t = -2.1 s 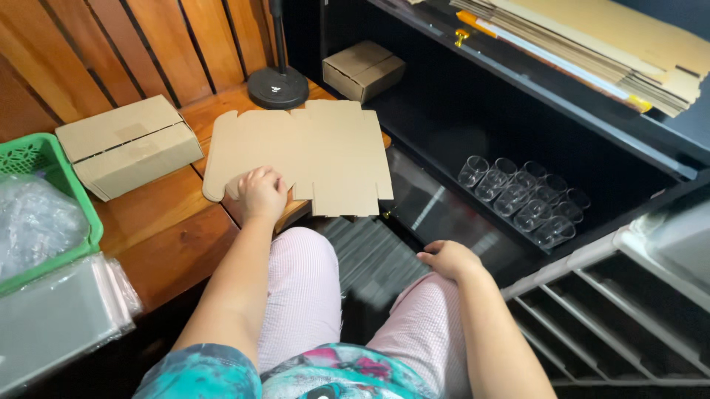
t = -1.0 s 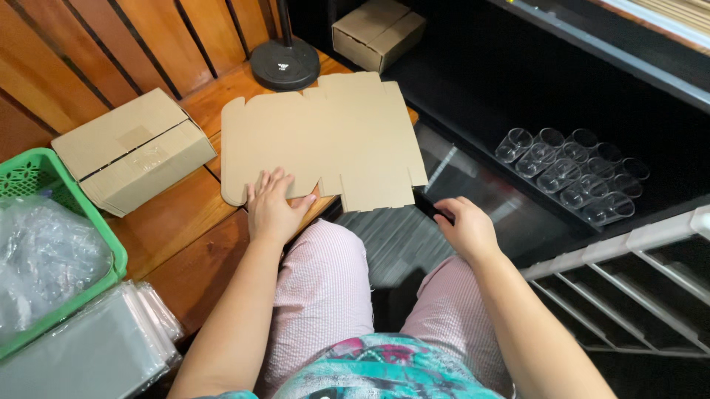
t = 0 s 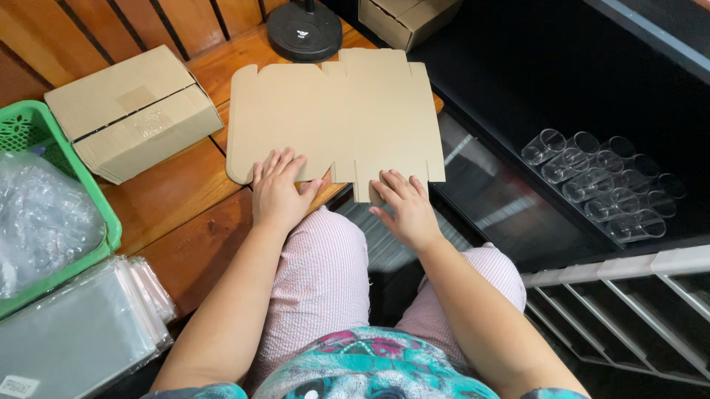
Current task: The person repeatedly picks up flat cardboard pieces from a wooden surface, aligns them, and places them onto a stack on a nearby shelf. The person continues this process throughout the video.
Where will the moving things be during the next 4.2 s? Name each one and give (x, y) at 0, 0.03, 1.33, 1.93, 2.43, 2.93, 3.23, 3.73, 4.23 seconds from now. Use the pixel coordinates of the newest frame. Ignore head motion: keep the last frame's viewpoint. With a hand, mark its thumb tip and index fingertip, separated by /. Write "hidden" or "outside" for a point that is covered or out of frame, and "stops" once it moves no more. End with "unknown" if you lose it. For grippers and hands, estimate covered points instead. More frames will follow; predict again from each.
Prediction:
flat die-cut cardboard box blank: (336, 122) (336, 122) (340, 122) (347, 113) (390, 104) (397, 120) (396, 116) (347, 84) (379, 96)
left hand: (319, 184)/(304, 159) (319, 184)/(304, 159) (320, 194)/(309, 163) (288, 130)/(212, 111) (370, 133)/(350, 130) (376, 136)/(363, 146) (382, 141)/(371, 130) (394, 141)/(374, 129) (373, 119)/(360, 114)
right hand: (370, 211)/(373, 182) (370, 210)/(373, 183) (392, 190)/(388, 179) (384, 197)/(380, 186) (380, 200)/(376, 189) (391, 197)/(387, 184) (404, 191)/(402, 177) (439, 172)/(472, 155) (451, 165)/(487, 145)

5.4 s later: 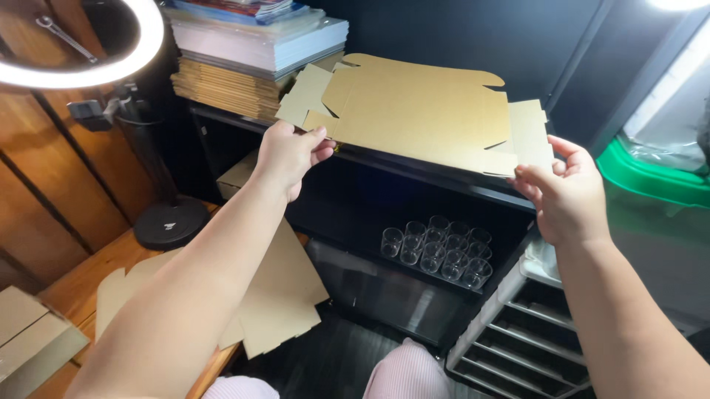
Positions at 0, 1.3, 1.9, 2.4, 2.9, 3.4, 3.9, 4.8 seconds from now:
flat die-cut cardboard box blank: (413, 113) (423, 109) (424, 112) (427, 120) (427, 120) (427, 120) hidden hidden
flat die-cut cardboard box blank: (261, 290) (261, 290) (261, 290) (261, 290) (261, 290) (261, 290) (261, 290) (195, 299)
left hand: (323, 128)/(319, 130) (344, 111)/(336, 113) (344, 112)/(330, 115) (342, 113)/(298, 105) (257, 257)/(237, 246) (209, 332)/(203, 325) (215, 341)/(204, 328) (216, 342)/(207, 326)
right hand: (521, 167)/(546, 140) (501, 145)/(527, 127) (498, 147)/(531, 125) (504, 141)/(532, 125) (429, 204)/(441, 184) (311, 313)/(311, 302) (285, 351)/(282, 324) (277, 346)/(273, 324)

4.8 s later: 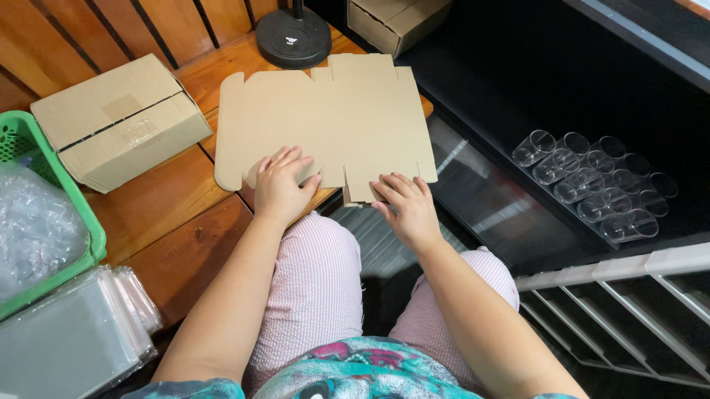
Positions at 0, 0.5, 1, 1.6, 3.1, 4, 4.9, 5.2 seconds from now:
flat die-cut cardboard box blank: (327, 127) (326, 126) (326, 127) (320, 127) (364, 124) (390, 125) (412, 134) (409, 160)
left hand: (319, 179)/(313, 161) (318, 179)/(313, 160) (324, 185)/(314, 159) (264, 184)/(235, 167) (344, 123)/(346, 109) (361, 155)/(344, 146) (341, 149)/(343, 122) (335, 156)/(346, 131)
right hand: (373, 206)/(374, 184) (375, 197)/(372, 183) (380, 193)/(372, 184) (391, 188)/(383, 182) (437, 174)/(443, 163) (426, 171)/(430, 169) (492, 143)/(481, 140) (495, 143)/(501, 112)

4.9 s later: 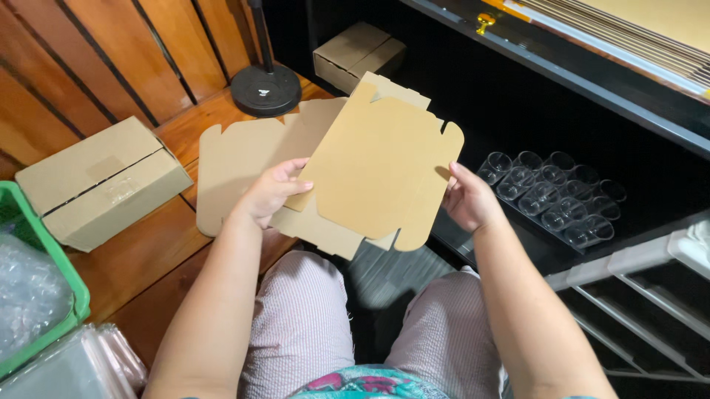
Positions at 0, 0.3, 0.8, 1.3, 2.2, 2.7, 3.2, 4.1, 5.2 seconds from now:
flat die-cut cardboard box blank: (372, 168) (369, 192) (354, 177) (358, 159) (448, 88) outside outside outside outside
left hand: (314, 186)/(315, 161) (308, 193)/(318, 169) (250, 146)/(281, 136) (314, 186)/(292, 163) (318, 130)/(309, 82) outside outside outside outside
right hand: (452, 167)/(443, 165) (454, 167)/(457, 139) (441, 178)/(443, 160) (422, 181)/(432, 165) (523, 181)/(550, 133) outside outside outside outside

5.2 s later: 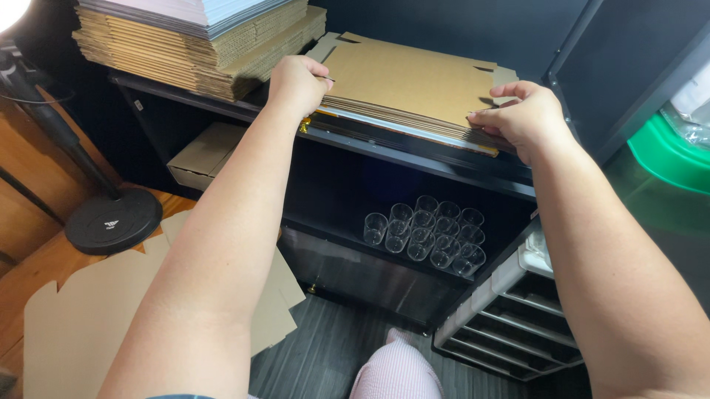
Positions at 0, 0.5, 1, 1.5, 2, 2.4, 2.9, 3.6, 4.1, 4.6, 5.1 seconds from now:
flat die-cut cardboard box blank: (406, 78) (408, 78) (412, 97) stops
flat die-cut cardboard box blank: (117, 305) (117, 305) (117, 305) (117, 305) (117, 305) (117, 305) (117, 305) (117, 305) (150, 319) (146, 317) (138, 320)
left hand: (330, 83)/(329, 74) (330, 81)/(328, 79) (275, 118)/(264, 98) (134, 339)/(115, 330) (163, 364)/(151, 351) (183, 373)/(162, 348) (183, 370)/(161, 347) (174, 364)/(163, 347) (172, 363)/(167, 353) (162, 359)/(164, 359) (156, 358)/(155, 363)
right hand: (467, 117)/(490, 94) (467, 118)/(487, 102) (495, 93)/(500, 91) (313, 269)/(314, 261) (290, 304)/(294, 296) (253, 374)/(248, 328) (256, 359)/(248, 327) (258, 357)/(250, 329) (255, 353)/(250, 328) (254, 347)/(251, 329) (253, 337)/(253, 329)

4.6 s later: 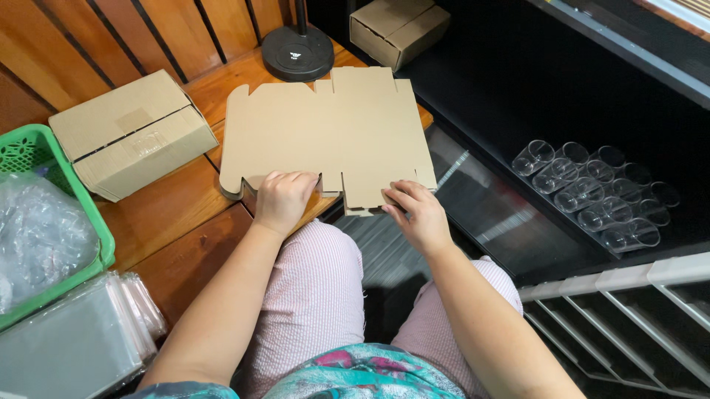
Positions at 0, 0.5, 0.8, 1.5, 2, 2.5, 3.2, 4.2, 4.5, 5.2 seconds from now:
flat die-cut cardboard box blank: (330, 135) (330, 131) (330, 132) (328, 129) (328, 133) (337, 129) (386, 116) (405, 132) (405, 116) (388, 123)
left hand: (313, 181)/(314, 182) (314, 176)/(313, 179) (263, 168)/(251, 160) (226, 168)/(219, 166) (230, 168)/(229, 164) (267, 124)/(267, 122) (368, 169)/(350, 158) (387, 155)/(382, 142) (405, 148)/(395, 134) (425, 165)/(404, 152)
right hand: (383, 206)/(385, 191) (391, 197)/(393, 190) (394, 193)/(397, 188) (390, 195)/(393, 192) (383, 207)/(392, 192) (392, 205)/(391, 193) (397, 202)/(397, 191) (433, 187)/(446, 166) (456, 176)/(465, 165) (437, 178)/(447, 177)

